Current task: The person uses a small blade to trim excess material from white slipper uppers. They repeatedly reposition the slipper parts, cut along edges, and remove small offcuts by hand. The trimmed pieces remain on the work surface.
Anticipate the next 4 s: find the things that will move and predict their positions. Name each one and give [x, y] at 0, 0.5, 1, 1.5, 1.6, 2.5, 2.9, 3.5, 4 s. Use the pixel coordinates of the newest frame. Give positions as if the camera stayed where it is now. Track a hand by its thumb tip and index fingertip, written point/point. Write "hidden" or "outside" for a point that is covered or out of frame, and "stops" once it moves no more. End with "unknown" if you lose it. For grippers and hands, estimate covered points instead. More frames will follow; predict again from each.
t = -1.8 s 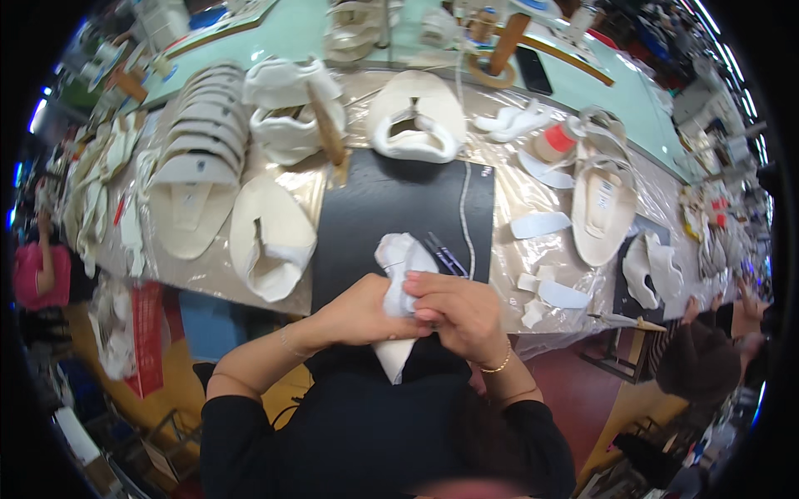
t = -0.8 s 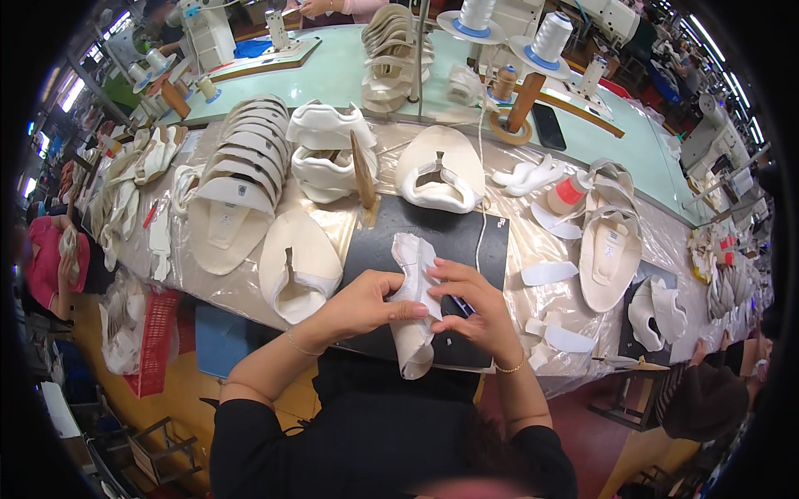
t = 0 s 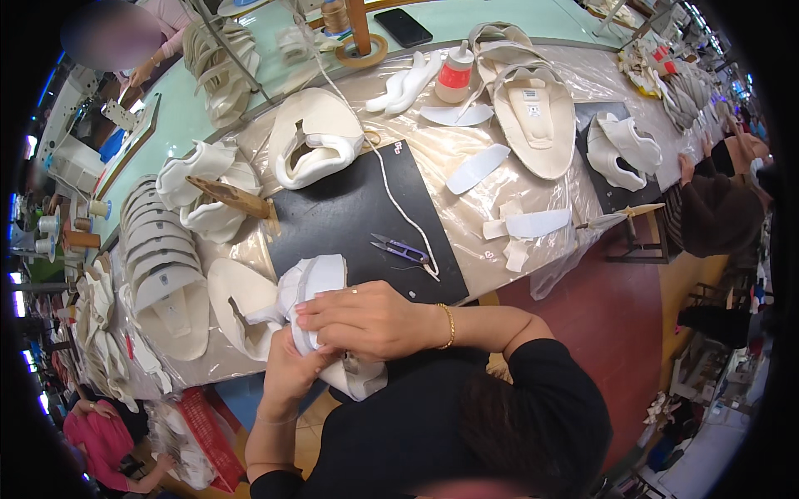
white shoe upper with heel lining: [325, 312] [340, 322] [333, 275] [319, 306] [318, 305] [326, 308] [314, 290] [281, 260] [285, 219]
left hand: [340, 345]/[337, 329] [361, 315]/[360, 304] [358, 313]/[361, 289] [343, 275]/[350, 261] [334, 272]/[353, 270] [359, 298]/[368, 287] [350, 285]/[348, 271] [312, 254]/[322, 246] [292, 178]/[302, 203]
right hand: [331, 342]/[327, 334] [323, 288]/[326, 291] [338, 227]/[349, 225] [337, 251]/[347, 248] [336, 264]/[341, 260] [354, 308]/[381, 303] [366, 284]/[382, 306] [318, 277]/[341, 272] [298, 207]/[315, 221]

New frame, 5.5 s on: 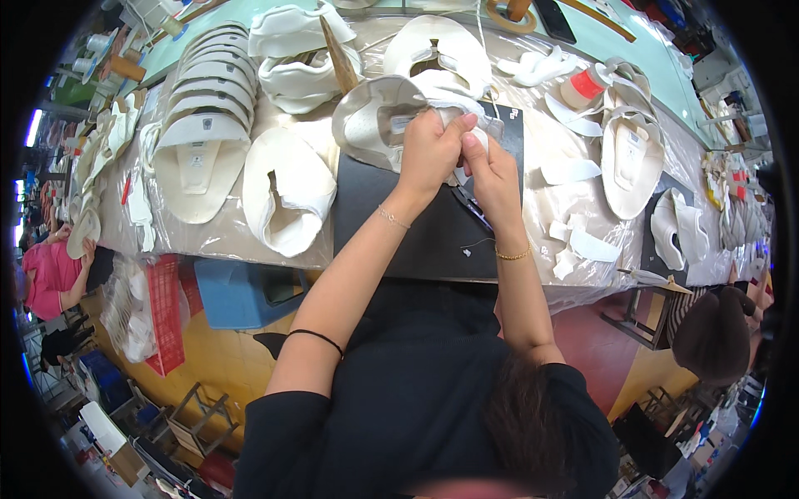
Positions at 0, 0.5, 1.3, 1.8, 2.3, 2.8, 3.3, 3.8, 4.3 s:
white shoe upper with heel lining: [402, 119] [405, 121] [453, 137] [411, 147] [381, 164] [369, 172] [365, 179] [364, 177] [358, 177]
purple thread snips: [467, 203] [467, 203] [467, 203] [480, 200] [504, 213] [483, 204] [473, 201] [514, 184] [476, 201]
left hand: [474, 118]/[473, 135] [476, 135]/[477, 149] [499, 183]/[497, 177] [415, 170]/[432, 151] [452, 181]/[430, 154] [428, 207]/[439, 172] [416, 209]/[422, 178] [405, 199]/[396, 165] [406, 197]/[396, 161]
right hand: [467, 135]/[459, 155] [477, 156]/[463, 171] [489, 221]/[486, 223] [476, 203]/[489, 198] [494, 217]/[494, 176] [462, 203]/[456, 163] [456, 199]/[453, 171] [493, 181]/[491, 165] [462, 204]/[459, 169]

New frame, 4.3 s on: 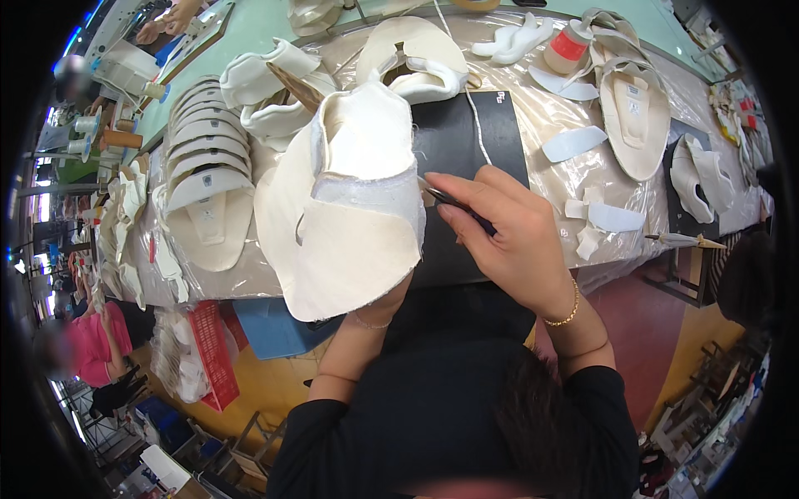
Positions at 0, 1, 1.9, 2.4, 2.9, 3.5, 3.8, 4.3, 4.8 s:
white shoe upper with heel lining: [350, 206] [384, 165] [387, 191] [370, 205] [367, 195] [353, 198] [362, 203] [360, 212] [373, 192]
purple thread snips: [462, 208] [452, 196] [496, 223] [466, 217] [468, 202] [471, 225] [476, 214] [480, 222] [483, 228]
white cord: [478, 131] [478, 131] [478, 131] [478, 131] [478, 131] [478, 131] [506, 130] [498, 104] [466, 133]
left hand: [403, 213]/[382, 182] [439, 230]/[433, 195] [447, 206]/[433, 184] [439, 217]/[426, 195] [423, 220]/[409, 190] [419, 216]/[413, 190] [409, 231]/[395, 199] [409, 224]/[381, 189] [431, 223]/[417, 197]
right hand: [450, 214]/[437, 180] [481, 210]/[455, 185] [480, 232]/[467, 188] [456, 230]/[443, 186] [458, 205]/[445, 177] [456, 230]/[441, 172] [476, 222]/[453, 182] [500, 174]/[483, 143] [485, 232]/[456, 196]

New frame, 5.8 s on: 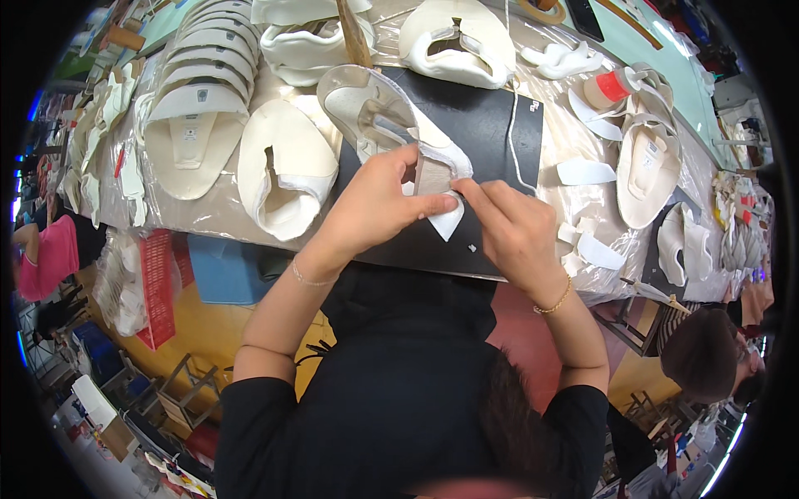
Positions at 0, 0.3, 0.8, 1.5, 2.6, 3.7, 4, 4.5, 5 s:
white shoe upper with heel lining: [393, 135] [438, 143] [408, 144] [384, 183] [423, 133] [413, 164] stops
purple thread snips: [480, 223] [477, 221] [512, 185] [509, 193] stops
left hand: [456, 200]/[440, 176] [470, 224]/[471, 204] [417, 158]/[410, 132] [433, 217]/[427, 189] [467, 220]/[462, 153] [456, 226]/[445, 202] [459, 228]/[452, 212] [455, 219]/[447, 204] [452, 218]/[444, 206]
right hand: [484, 211]/[463, 183] [489, 204]/[467, 178] [496, 185]/[522, 163] [421, 243]/[447, 230] [519, 106]/[468, 130] [458, 220]/[470, 201] [470, 216]/[471, 209] [466, 190]/[465, 196] [463, 188]/[458, 196]

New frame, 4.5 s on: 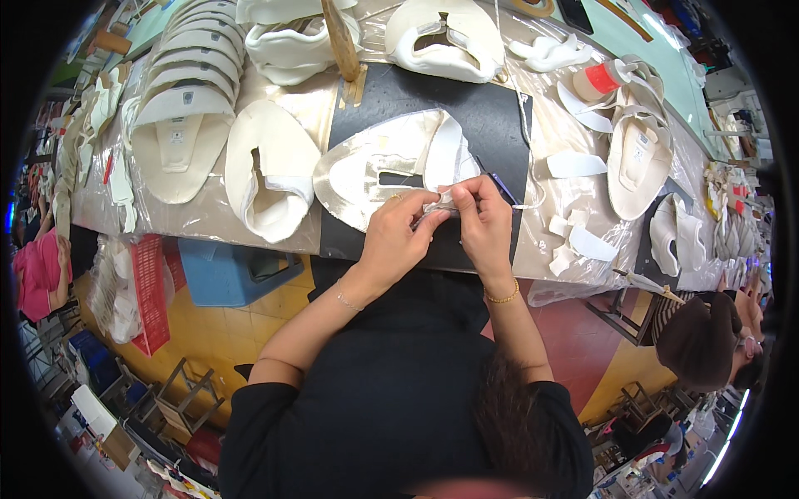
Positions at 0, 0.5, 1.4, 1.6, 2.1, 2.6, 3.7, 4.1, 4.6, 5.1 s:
white shoe upper with heel lining: [397, 165] [396, 164] [413, 169] [410, 169] [429, 149] [449, 137] [437, 114] [414, 92] [406, 123] [413, 113]
purple thread snips: [498, 185] [498, 185] [498, 185] [498, 185] [498, 185] [537, 171] [435, 149] [419, 130] [375, 156] [416, 145]
left hand: [445, 215]/[437, 200] [442, 214]/[434, 202] [443, 232]/[436, 215] [444, 239]/[439, 209] [443, 198]/[444, 167] [410, 154]/[419, 124] [408, 149]/[409, 107] [391, 131]/[387, 95] [361, 156]/[360, 139] [387, 139]/[371, 153]
right hand: [455, 185]/[454, 191] [452, 184]/[448, 192] outside/[337, 491] outside/[372, 486] [511, 178]/[523, 159] [522, 188]/[533, 171] [477, 188]/[468, 150] [446, 168]/[441, 128] [417, 187]/[390, 149] [436, 166]/[430, 134]

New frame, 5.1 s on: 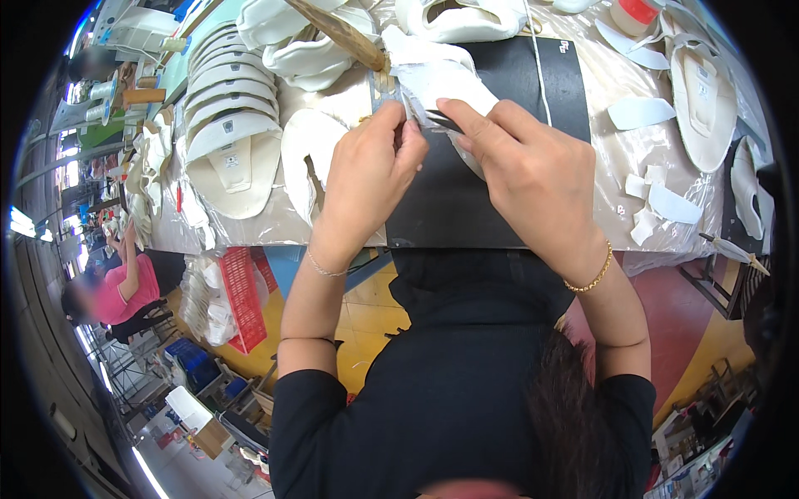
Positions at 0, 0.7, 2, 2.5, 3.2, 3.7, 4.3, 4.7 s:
white shoe upper with heel lining: [437, 90] [427, 116] [468, 167] [477, 162] [470, 140] [472, 147] [473, 132] [472, 134]
purple thread snips: [447, 122] [521, 138] [496, 233] [497, 225] [484, 200] [488, 204] [487, 188] [491, 190]
left hand: [417, 122]/[406, 141] [424, 168]/[409, 169] [434, 233]/[432, 226] [444, 222]/[440, 220] [449, 204]/[445, 194] [446, 207]/[442, 203] [460, 192]/[451, 188] [451, 177]/[445, 182]
right hand: [473, 141]/[455, 108] [512, 152]/[499, 87] [476, 240]/[480, 231] [488, 234]/[479, 217] [489, 209]/[470, 195] [492, 211]/[475, 193] [491, 196]/[476, 182] [494, 200]/[474, 177]

